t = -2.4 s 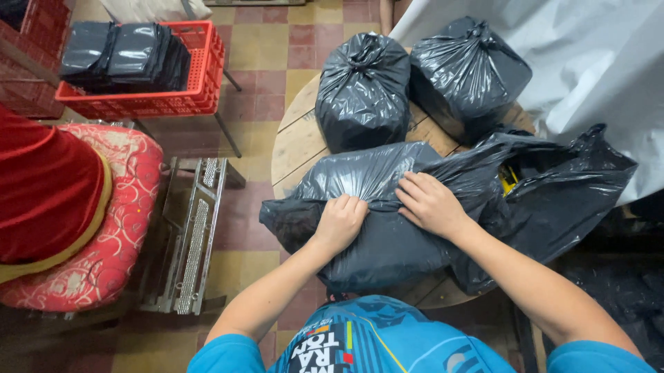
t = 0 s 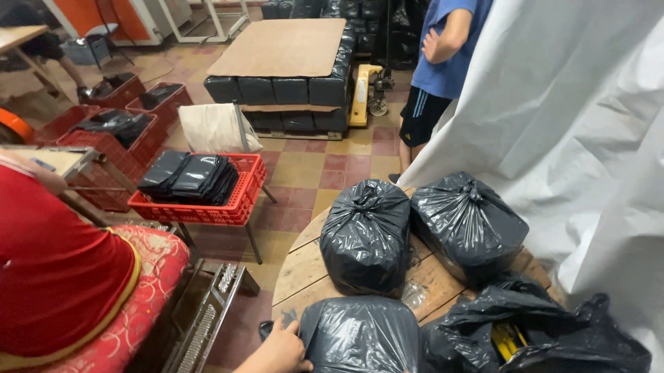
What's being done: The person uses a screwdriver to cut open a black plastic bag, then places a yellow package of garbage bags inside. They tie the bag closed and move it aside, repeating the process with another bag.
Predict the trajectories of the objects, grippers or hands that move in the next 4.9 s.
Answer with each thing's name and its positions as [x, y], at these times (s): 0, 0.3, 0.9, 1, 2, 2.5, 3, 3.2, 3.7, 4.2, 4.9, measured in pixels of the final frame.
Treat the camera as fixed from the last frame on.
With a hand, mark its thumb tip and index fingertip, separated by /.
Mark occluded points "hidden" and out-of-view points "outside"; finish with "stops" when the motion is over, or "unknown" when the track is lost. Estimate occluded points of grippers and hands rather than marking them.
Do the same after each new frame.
bulky filled black plastic bag: [360, 340] [352, 342] outside outside outside outside outside outside outside stops
left hand: [312, 367]/[294, 355] [316, 358]/[295, 359] outside outside outside [326, 358]/[322, 359] outside/[339, 366] [337, 372]/[349, 362] outside outside outside

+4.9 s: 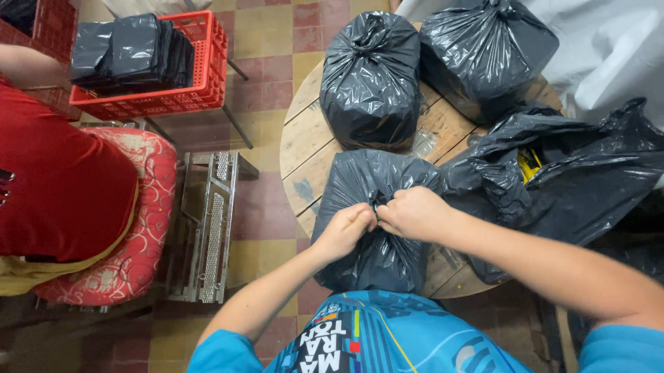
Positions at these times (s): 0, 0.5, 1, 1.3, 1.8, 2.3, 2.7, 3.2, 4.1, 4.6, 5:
bulky filled black plastic bag: [376, 220] [383, 199] [380, 204] [379, 211] [382, 214] [381, 215] [379, 214] [373, 216] [378, 220] [368, 228] [369, 226]
left hand: [371, 211]/[373, 230] [376, 225]/[359, 227] [372, 231]/[366, 231] [407, 196]/[400, 194] [383, 214]/[395, 207] [374, 213]/[377, 214] [374, 215]/[377, 209] [361, 196]/[361, 196] [325, 200]/[333, 194] [311, 264]/[320, 244] [303, 283]/[308, 267]
right hand: [381, 220]/[392, 217] [397, 206]/[416, 205] [394, 193]/[406, 206] [384, 212]/[379, 215] [387, 210]/[386, 213] [382, 220]/[388, 220] [384, 218]/[389, 220] [389, 224]/[401, 234] [438, 214]/[422, 214] [429, 211]/[429, 182] [422, 186]/[434, 165]

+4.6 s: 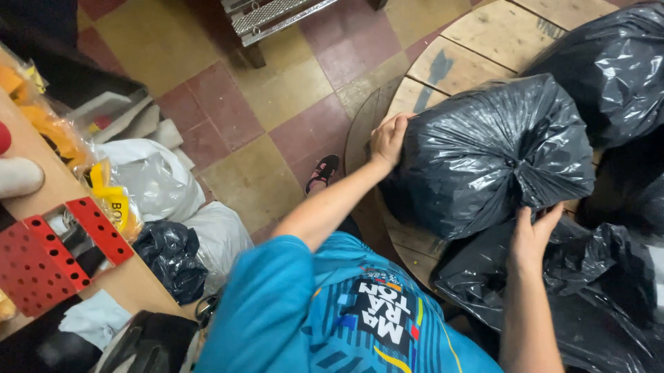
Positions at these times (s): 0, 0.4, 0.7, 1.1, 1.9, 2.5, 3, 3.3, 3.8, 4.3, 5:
bulky filled black plastic bag: [486, 157] [484, 159] [476, 151] [494, 139] [507, 136] [434, 172] [272, 154] [176, 137] [189, 128] [220, 134] [220, 134]
left hand: [403, 117]/[417, 116] [364, 119]/[374, 116] [357, 137]/[372, 145] [383, 112]/[372, 141] [432, 104]/[396, 126] [351, 157]/[350, 178] [238, 186]/[248, 194] [193, 214]/[204, 221] unknown
right hand: [527, 210]/[560, 195] [560, 191]/[594, 193] [519, 161]/[574, 124] [493, 165]/[528, 148] [486, 155]/[506, 172] [473, 156]/[504, 179] [285, 152]/[310, 144] [215, 160]/[235, 156] [206, 150]/[220, 147] [255, 163]/[264, 157] [429, 150]/[443, 142]

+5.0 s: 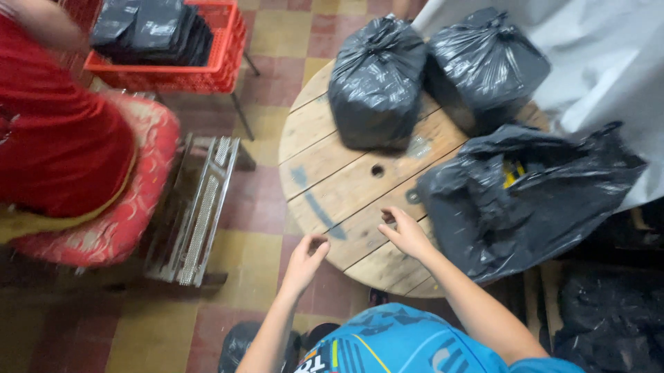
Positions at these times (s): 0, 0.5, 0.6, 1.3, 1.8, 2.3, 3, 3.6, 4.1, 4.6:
oblong knotted black plastic bag: [376, 85] [392, 77] [390, 72] [395, 77] [355, 192] [375, 183] [365, 180] [361, 176] [366, 175] [368, 172]
left hand: [329, 244]/[327, 238] [370, 65]/[378, 42] [376, 55]/[386, 43] [388, 63]/[369, 66] [383, 139]/[369, 158] [386, 173]/[380, 177] [362, 178]/[364, 160] [367, 154]/[361, 157] [363, 160]/[383, 157] [376, 156]/[375, 154]
right hand: [381, 228]/[383, 211] [422, 253]/[421, 248] [415, 266]/[414, 265] [388, 306]/[385, 301] [384, 245]/[399, 236] [401, 226]/[422, 206] [376, 178]/[376, 176] [382, 178]/[384, 176] stops

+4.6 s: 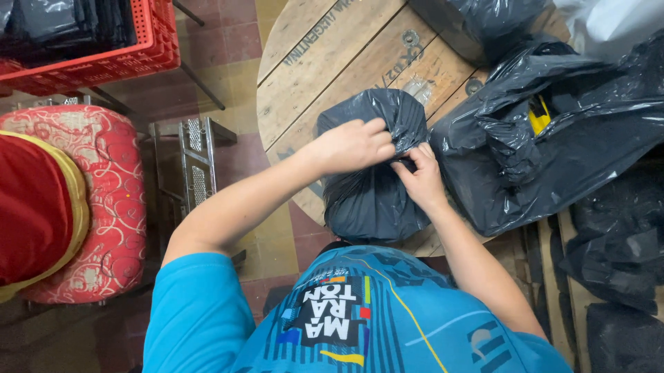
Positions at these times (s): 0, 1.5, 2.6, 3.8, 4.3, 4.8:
oblong knotted black plastic bag: [375, 166] [376, 167] [377, 171] [341, 144] [365, 153] [375, 179]
left hand: [382, 147]/[379, 146] [373, 154]/[396, 142] [378, 157]/[376, 157] [383, 146]/[383, 136] [385, 153]/[386, 155] [382, 157]/[380, 159]
right hand: [393, 162]/[398, 158] [390, 162]/[393, 159] [384, 154]/[384, 154] unknown

